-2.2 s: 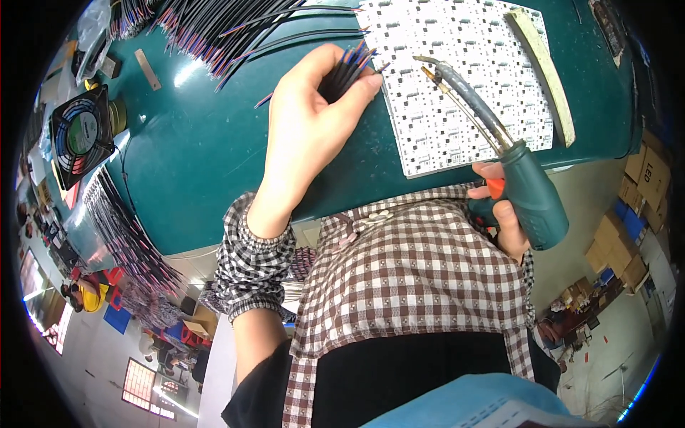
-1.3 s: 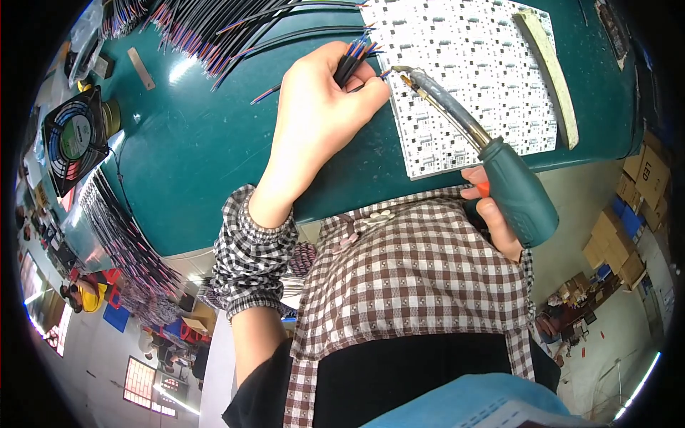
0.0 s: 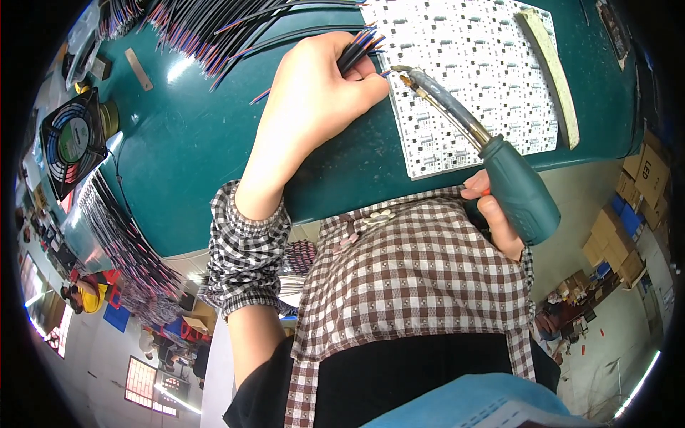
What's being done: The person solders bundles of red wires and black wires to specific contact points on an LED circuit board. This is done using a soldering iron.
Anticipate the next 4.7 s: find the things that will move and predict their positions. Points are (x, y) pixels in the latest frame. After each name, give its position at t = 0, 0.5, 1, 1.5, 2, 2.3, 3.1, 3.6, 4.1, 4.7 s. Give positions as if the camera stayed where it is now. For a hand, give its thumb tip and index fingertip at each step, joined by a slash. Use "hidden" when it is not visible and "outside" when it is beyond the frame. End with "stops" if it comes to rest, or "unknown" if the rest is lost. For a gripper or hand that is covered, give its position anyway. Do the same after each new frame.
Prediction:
green soldering gun: (500, 155) (504, 160) (507, 161) (501, 155) (504, 159) (512, 161) (534, 161) (525, 159) (539, 164) (533, 162)
bundle of black wires: (354, 53) (353, 53) (356, 48) (364, 44) (376, 43) (378, 42) (358, 68) (359, 58) (362, 74) (350, 74)
left hand: (371, 79)/(357, 77) (370, 80)/(358, 78) (373, 75)/(361, 73) (374, 73)/(363, 67) (380, 72)/(365, 62) (381, 71)/(366, 61) (379, 68)/(372, 48) (379, 72)/(366, 64) (390, 80)/(385, 70) (383, 79)/(370, 80)
right hand: (464, 200)/(482, 162) (470, 202)/(486, 158) (474, 205)/(493, 156) (468, 202)/(488, 155) (469, 204)/(491, 155) (476, 206)/(499, 153) (522, 203)/(508, 162) (509, 200)/(496, 166) (525, 205)/(511, 165) (516, 207)/(502, 162)

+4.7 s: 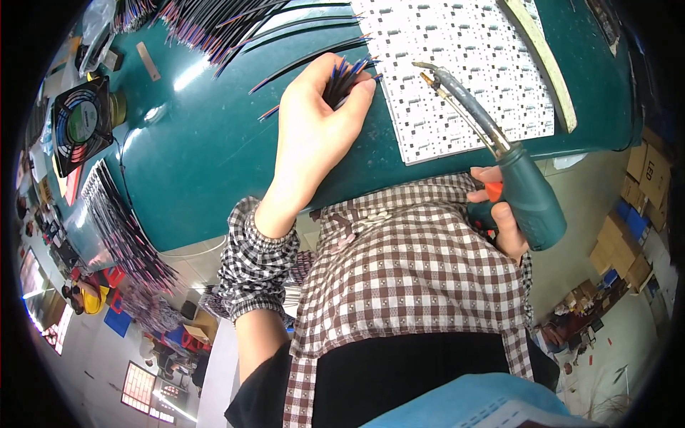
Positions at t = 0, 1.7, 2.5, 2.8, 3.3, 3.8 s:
green soldering gun: (515, 163) (491, 163) stops
bundle of black wires: (339, 83) (348, 77) (350, 68) stops
right hand: (497, 206)/(487, 163) (453, 207)/(474, 162) (456, 203)/(468, 174) (456, 203)/(474, 159) (457, 204)/(471, 167) (455, 200)/(469, 165)

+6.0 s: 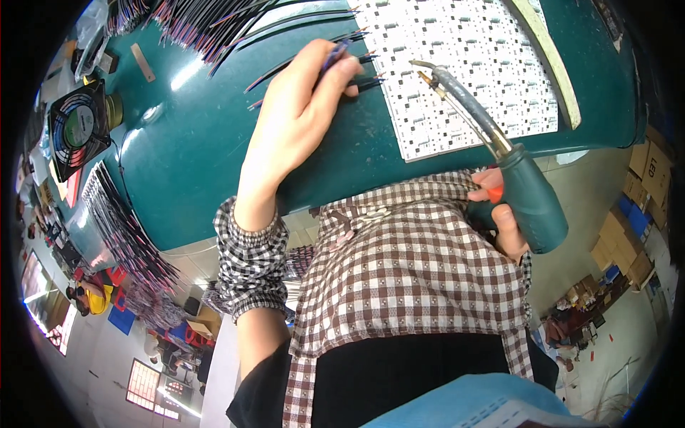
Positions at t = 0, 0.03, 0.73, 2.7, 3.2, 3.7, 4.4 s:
green soldering gun: (516, 165) (519, 165) (536, 223) (492, 174) (489, 170) (488, 168) (494, 170)
bundle of black wires: (332, 58) (323, 56) (315, 123) (316, 84) (315, 83) (316, 82) (323, 72)
left hand: (350, 70)/(348, 71) (342, 69)/(344, 70) (350, 127)/(340, 113) (341, 97)/(330, 97) (340, 95)/(329, 97) (341, 96)/(330, 95) (346, 91)/(337, 91)
right hand: (490, 210)/(486, 169) (501, 210)/(486, 173) (508, 275)/(501, 210) (452, 226)/(477, 168) (449, 222)/(471, 169) (448, 219)/(468, 171) (465, 220)/(474, 170)

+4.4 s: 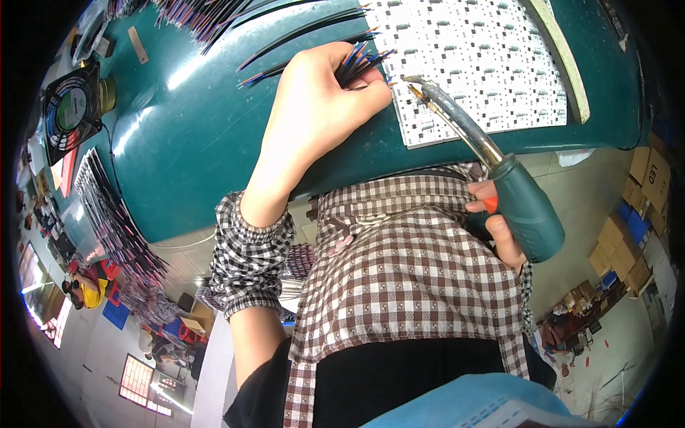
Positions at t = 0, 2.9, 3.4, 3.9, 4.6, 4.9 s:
green soldering gun: (508, 174) (517, 175) (507, 172) (514, 172) (539, 179) (523, 187)
bundle of black wires: (354, 66) (370, 61) (371, 60) (378, 53) (315, 72) (340, 100)
black wire with red and blue leads: (354, 89) (367, 85) (367, 83) (373, 78) (272, 116) (272, 116)
left hand: (375, 87)/(365, 86) (385, 86)/(373, 81) (387, 84)/(374, 80) (392, 76)/(380, 73) (342, 80)/(346, 66) (368, 110)/(358, 111)
right hand: (481, 221)/(489, 174) (476, 222)/(493, 183) (470, 217)/(491, 176) (477, 218)/(499, 174) (520, 223)/(506, 185) (492, 232)/(498, 178)

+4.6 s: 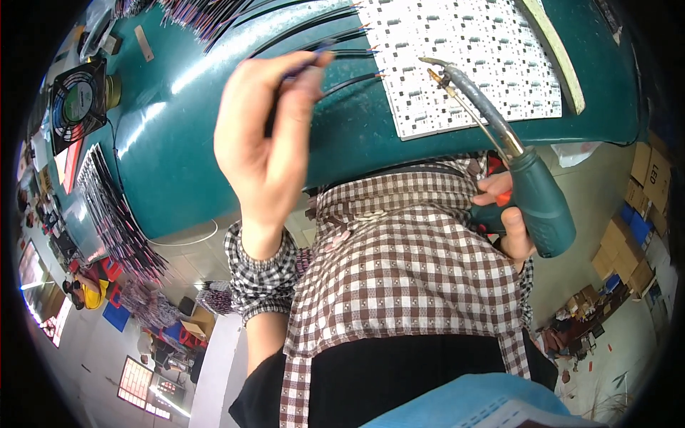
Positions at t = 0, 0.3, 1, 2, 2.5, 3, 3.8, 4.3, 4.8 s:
green soldering gun: (527, 169) (511, 178) (485, 179) (480, 173) stops
bundle of black wires: (296, 73) (327, 99) (332, 98) (331, 94) (327, 95) (327, 94) (332, 84) (332, 81) (337, 78)
black wire with red and blue leads: hidden (337, 114) (339, 115) (339, 113) (335, 114) (334, 113) (335, 104) (336, 102) (339, 98)
left hand: (322, 79)/(326, 65) (354, 107)/(345, 109) (353, 112)/(343, 111) (350, 112)/(341, 109) (347, 112)/(337, 110) (347, 112)/(337, 108) (347, 105)/(339, 102) (350, 104)/(337, 99) (348, 101)/(340, 97)
right hand: (508, 213)/(494, 177) (480, 224)/(486, 170) (449, 224)/(472, 172) (445, 222)/(465, 175) (445, 220)/(463, 177) (444, 216)/(458, 178) (465, 213)/(456, 189) (461, 211)/(454, 188) (445, 216)/(463, 171)

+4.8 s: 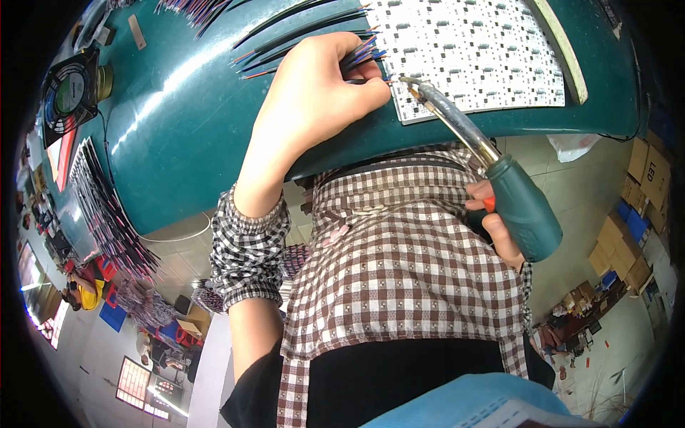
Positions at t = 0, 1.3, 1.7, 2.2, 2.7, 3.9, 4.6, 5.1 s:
green soldering gun: (506, 175) (510, 182) (498, 179) (492, 177) (494, 178) (491, 175) stops
bundle of black wires: (358, 58) (346, 99) (351, 96) (353, 96) (351, 96) (347, 95) (352, 81) (356, 80)
black wire with red and blue leads: (356, 81) (293, 98) stops
black wire with red and blue leads: hidden hidden (357, 114) (359, 116) (357, 114) (353, 112) (353, 101) (357, 100)
left hand: (369, 85)/(358, 80) (372, 111)/(361, 113) (377, 109)/(365, 109) (378, 111)/(365, 108) (374, 111)/(362, 107) (370, 109)/(358, 107) (369, 101)/(360, 101) (372, 100)/(362, 99)
right hand: (467, 220)/(487, 172) (483, 225)/(488, 176) (475, 217)/(478, 179) (460, 218)/(479, 173) (460, 218)/(479, 170) (462, 215)/(477, 169) (477, 210)/(470, 193) (459, 214)/(471, 182)

